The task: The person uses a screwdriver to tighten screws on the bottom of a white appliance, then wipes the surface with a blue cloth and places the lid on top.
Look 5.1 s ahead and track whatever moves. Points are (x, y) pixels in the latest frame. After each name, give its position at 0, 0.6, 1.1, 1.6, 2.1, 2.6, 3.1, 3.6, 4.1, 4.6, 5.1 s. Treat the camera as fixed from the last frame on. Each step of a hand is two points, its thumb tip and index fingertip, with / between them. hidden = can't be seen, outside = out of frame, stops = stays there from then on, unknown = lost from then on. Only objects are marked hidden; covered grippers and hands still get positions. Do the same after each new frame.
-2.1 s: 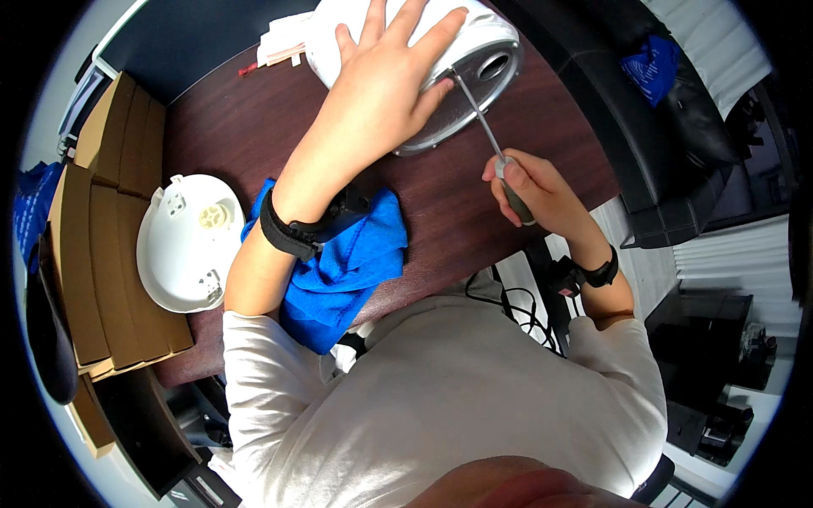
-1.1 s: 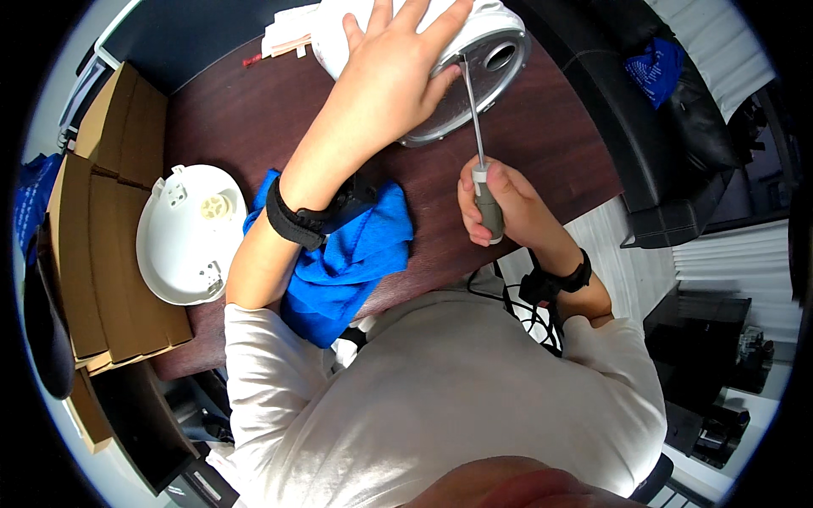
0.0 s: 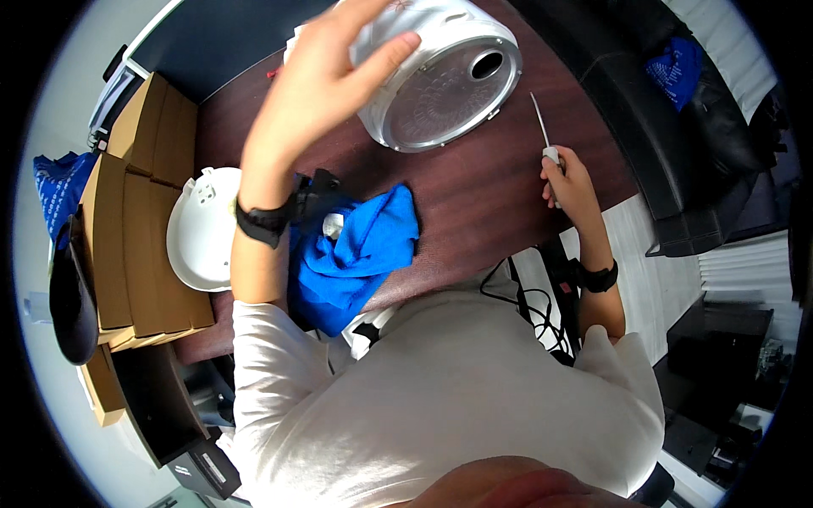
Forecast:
white rice cooker body: (426, 66) (426, 66) (426, 66) (426, 66) (426, 66) (426, 66) (426, 66) (426, 66) (456, 57) (456, 70) (482, 63)
gray-handled screwdriver: (549, 150) (547, 149) (550, 153) (554, 153) (560, 151) (561, 153) (560, 152) (561, 153) (555, 152) (553, 153) (577, 146)
left hand: (424, 54)/outside (476, 311)/(523, 31) (497, 282)/(522, 41) (455, 289)/(458, 37) (420, 100)/outside (275, 114)/(285, 2) (363, 198)/(357, 36) (428, 89)/outside (427, 56)/outside (449, 47)/(500, 6) (453, 94)/(460, 8)
right hand: (545, 157)/(544, 154) (545, 158)/(545, 150) (548, 160)/(547, 153) (552, 162)/(551, 154) (556, 162)/(557, 148) (557, 166)/(559, 149) (558, 166)/(559, 149) (558, 166)/(560, 148) (555, 166)/(554, 149) (553, 167)/(551, 149) (578, 157)/(573, 141)

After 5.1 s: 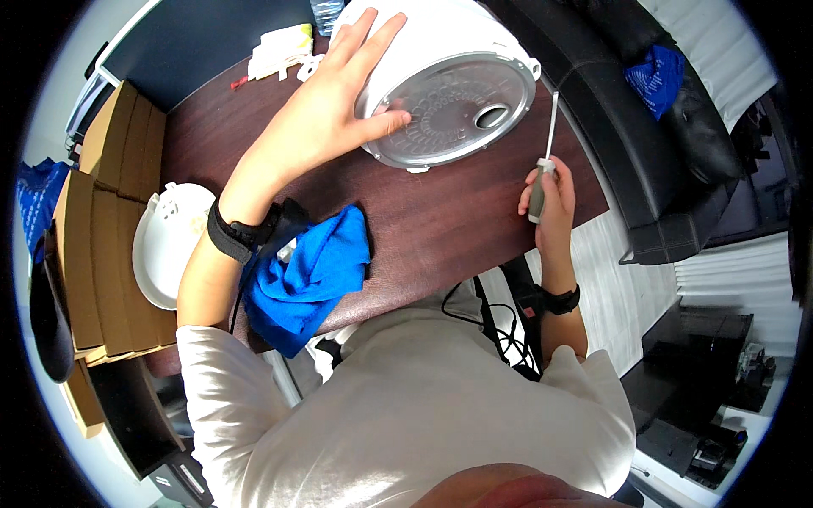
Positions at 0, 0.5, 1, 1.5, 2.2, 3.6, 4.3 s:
white rice cooker body: (438, 79) (417, 76) (316, 92) (337, 84) (364, 77) (375, 71) (373, 70)
gray-handled screwdriver: (546, 161) (544, 81) (435, 79) (441, 105) (481, 60) (485, 65) (475, 73)
left hand: (406, 113)/(416, 18) (380, 111)/(378, 25) (302, 104)/(300, 22) (344, 99)/(346, 23) (338, 120)/(345, 13) (337, 69)/(341, 20) (337, 75)/(342, 22)
right hand: (546, 173)/(542, 156) (548, 89)/(536, 75) (446, 78)/(427, 75) (449, 87)/(429, 83) (498, 69)/(485, 62) (502, 72)/(488, 69) (493, 74)/(479, 72)

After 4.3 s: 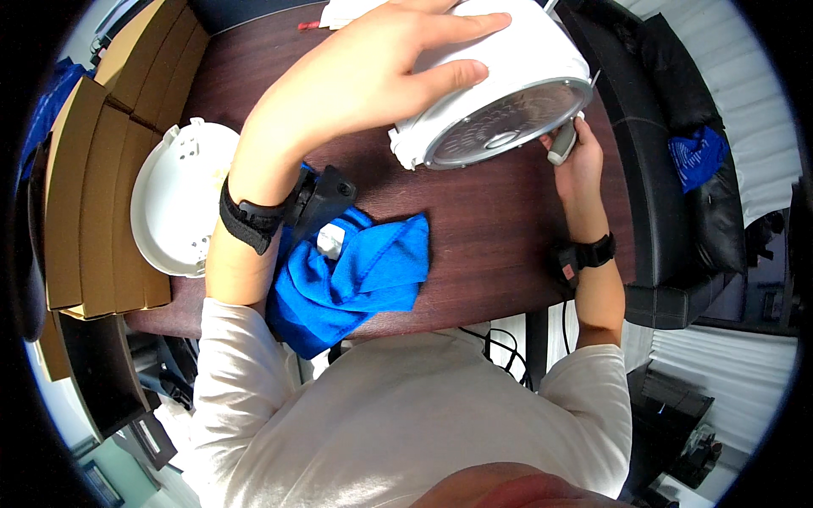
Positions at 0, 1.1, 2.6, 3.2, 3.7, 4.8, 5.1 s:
white rice cooker body: (493, 79) (428, 81) (428, 81) (428, 81) (428, 81) (458, 70) (451, 68)
gray-handled screwdriver: (577, 118) (594, 107) (497, 160) stops
blue cleaning cloth: (348, 273) (348, 273) (348, 273) (341, 280) (554, 224) (580, 151) (574, 144)
left hand: (488, 79)/(502, 18) (445, 133)/outside (152, 229)/(145, 202) (293, 311)/(311, 279) (379, 226)/(429, 151) (479, 110)/(506, 8) (483, 115)/(509, 3)
right hand: (579, 118)/(565, 110) (570, 108)/(567, 94) (557, 103)/(558, 136) (460, 256)/(461, 213) (607, 171)/(606, 141) (568, 81)/(563, 41) (572, 88)/(565, 49)

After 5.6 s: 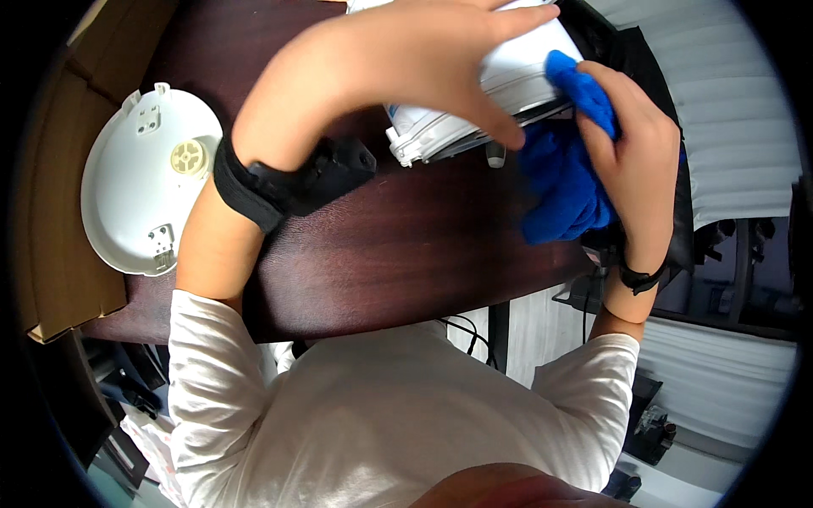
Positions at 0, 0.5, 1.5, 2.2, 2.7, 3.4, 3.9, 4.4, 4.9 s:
white rice cooker body: (476, 74) (447, 67) (477, 66) (478, 71) (450, 79) (322, 139) (295, 144) (299, 130) (307, 122)
blue cleaning cloth: (565, 163) (511, 175) (463, 214) (542, 206) (534, 218) (490, 231) (452, 237) (461, 229) (458, 219)
left hand: (501, 119)/(547, 14) (460, 81)/(529, 15) (519, 97)/(541, 23) (478, 126)/(562, 50) (420, 119)/(467, 22) (298, 257)/(219, 162) (273, 276)/(185, 190) (273, 266)/(176, 195) (269, 244)/(178, 193)
right hand: (575, 111)/(579, 67) (508, 138)/(510, 87) (463, 205)/(455, 157) (595, 172)/(593, 157) (594, 187)/(582, 179) (501, 183)/(512, 140) (458, 183)/(465, 154) (470, 174)/(490, 144) (473, 152)/(477, 133)

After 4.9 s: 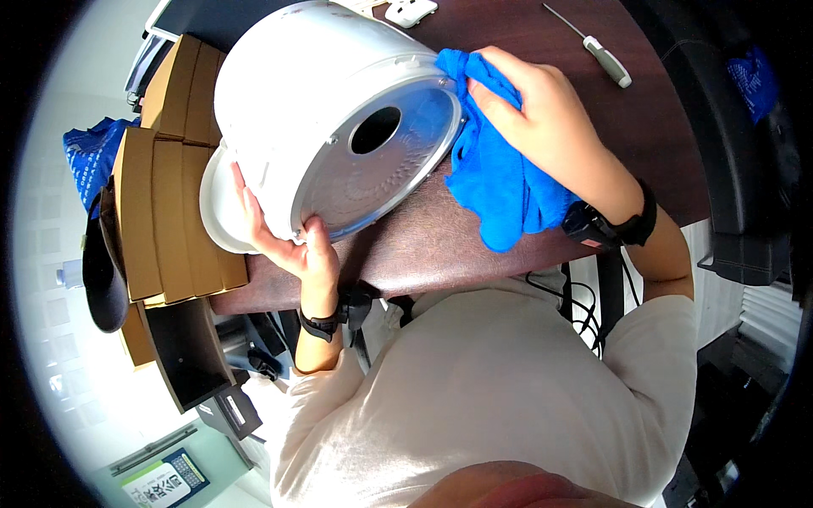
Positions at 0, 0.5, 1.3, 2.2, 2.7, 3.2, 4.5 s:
white rice cooker body: (333, 121) (327, 131) (383, 103) (353, 82) (347, 88) (329, 98) (303, 97)
blue cleaning cloth: (498, 165) (507, 173) (528, 142) (560, 102) (571, 98) (572, 77) (514, 135)
left hand: (314, 212)/(242, 190) (304, 240)/(202, 208) (233, 115)/(200, 85) (240, 70)/(223, 41) (260, 60)/(242, 20) (252, 77)/(235, 37) (214, 82)/(205, 59)
right hand: (468, 93)/(474, 74) (476, 106)/(487, 93) (512, 65)/(524, 34) (500, 40)/outside outside outside (477, 55)/(470, 25)

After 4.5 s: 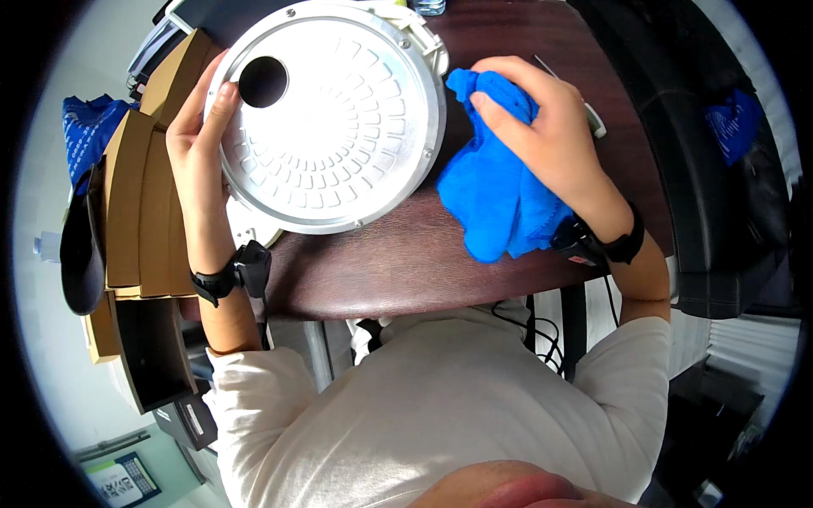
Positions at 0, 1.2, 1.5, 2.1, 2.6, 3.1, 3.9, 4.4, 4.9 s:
white rice cooker body: (328, 117) (310, 99) (316, 97) (312, 98) (312, 98) (312, 98) (312, 98) (312, 98) (300, 99)
blue cleaning cloth: (498, 175) (503, 202) (504, 197) (521, 193) (595, 139) (506, 165) (474, 179) (447, 192) (447, 192)
round white cooker lid: (254, 226) (254, 226) (254, 226) (222, 210) (236, 200) (218, 205) (419, 174) outside (314, 4)
left hand: (233, 84)/(226, 59) (243, 40)/(256, 47) (248, 42)/(266, 47) (202, 230)/(191, 217) (209, 239)/(197, 231) (209, 244)/(211, 230) (305, 245)/(329, 208) (199, 85)/(195, 70) (195, 110)/(236, 76)
right hand: (475, 103)/(473, 74) (506, 123)/(510, 102) (504, 127)/(513, 103) (551, 146)/(552, 143) (667, 105)/(632, 97) (532, 159)/(530, 146) (432, 160)/(404, 160) outside/(447, 2) outside

